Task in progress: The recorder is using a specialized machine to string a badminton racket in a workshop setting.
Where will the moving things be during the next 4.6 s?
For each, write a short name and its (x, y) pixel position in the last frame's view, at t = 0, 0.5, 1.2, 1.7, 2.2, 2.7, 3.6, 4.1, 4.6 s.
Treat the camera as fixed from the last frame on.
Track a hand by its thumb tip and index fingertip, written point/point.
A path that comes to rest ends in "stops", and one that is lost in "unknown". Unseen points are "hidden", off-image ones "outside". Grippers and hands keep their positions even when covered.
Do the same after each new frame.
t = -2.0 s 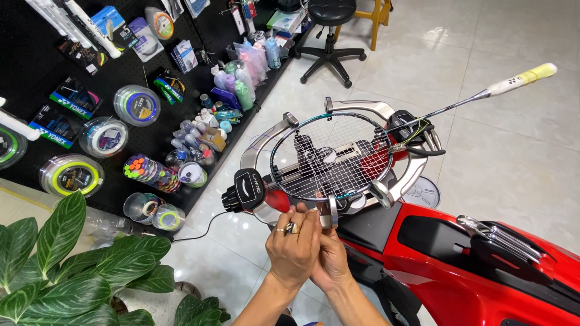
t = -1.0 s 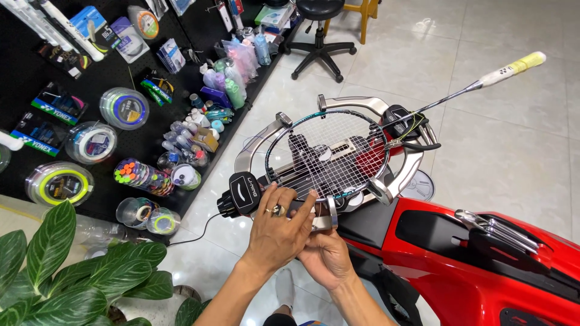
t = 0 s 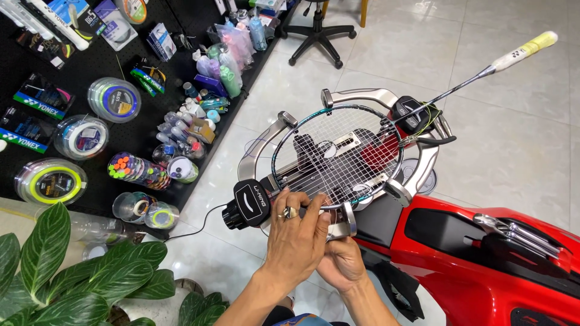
thin white racket string: (324, 206) (326, 201) (325, 203) (327, 202) (327, 203) (328, 201) (334, 194) stops
left hand: (328, 216)/(321, 195) (337, 222)/(321, 188) (335, 215)/(319, 188) (340, 214)/(318, 185) (332, 208)/(314, 179) (338, 205)/(309, 173) (353, 198)/(314, 175) (351, 200)/(311, 171) (350, 196)/(310, 172)
right hand: (319, 247)/(320, 207) (323, 234)/(318, 205) (339, 226)/(321, 196) (345, 228)/(320, 195) (345, 225)/(320, 197) (337, 249)/(321, 220) (324, 204)/(301, 172) (328, 198)/(305, 169) (333, 198)/(311, 173)

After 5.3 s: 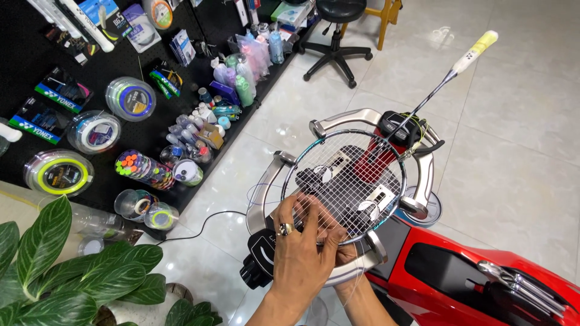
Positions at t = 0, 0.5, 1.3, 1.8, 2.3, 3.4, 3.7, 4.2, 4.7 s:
badminton racket: (344, 185) (344, 184) (348, 189) (351, 192) (345, 186) (345, 188) (346, 189) (352, 191) (355, 191)
thin white racket string: (330, 222) (329, 222) (336, 225) (339, 229) (330, 222) stops
left hand: (345, 232)/(313, 205) (344, 230)/(313, 206) (347, 231)/(309, 201) (347, 233)/(312, 203) (344, 229)/(309, 202) (340, 229)/(306, 200) (342, 226)/(302, 197) (341, 226)/(304, 199) (343, 225)/(300, 195)
right hand: (343, 227)/(309, 201) (327, 230)/(310, 198) (328, 307)/(314, 271) (324, 288)/(312, 262) unknown

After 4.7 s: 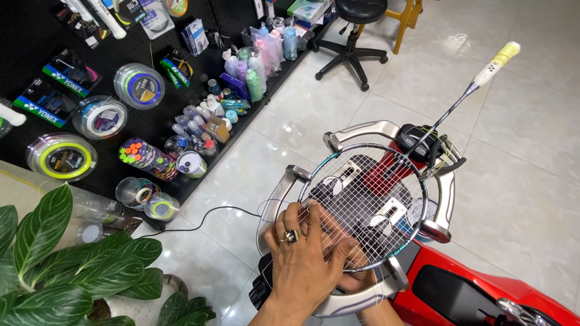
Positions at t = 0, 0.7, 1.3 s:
right hand: (353, 246)/(330, 234) (340, 247)/(321, 227) (338, 243)/(310, 208)

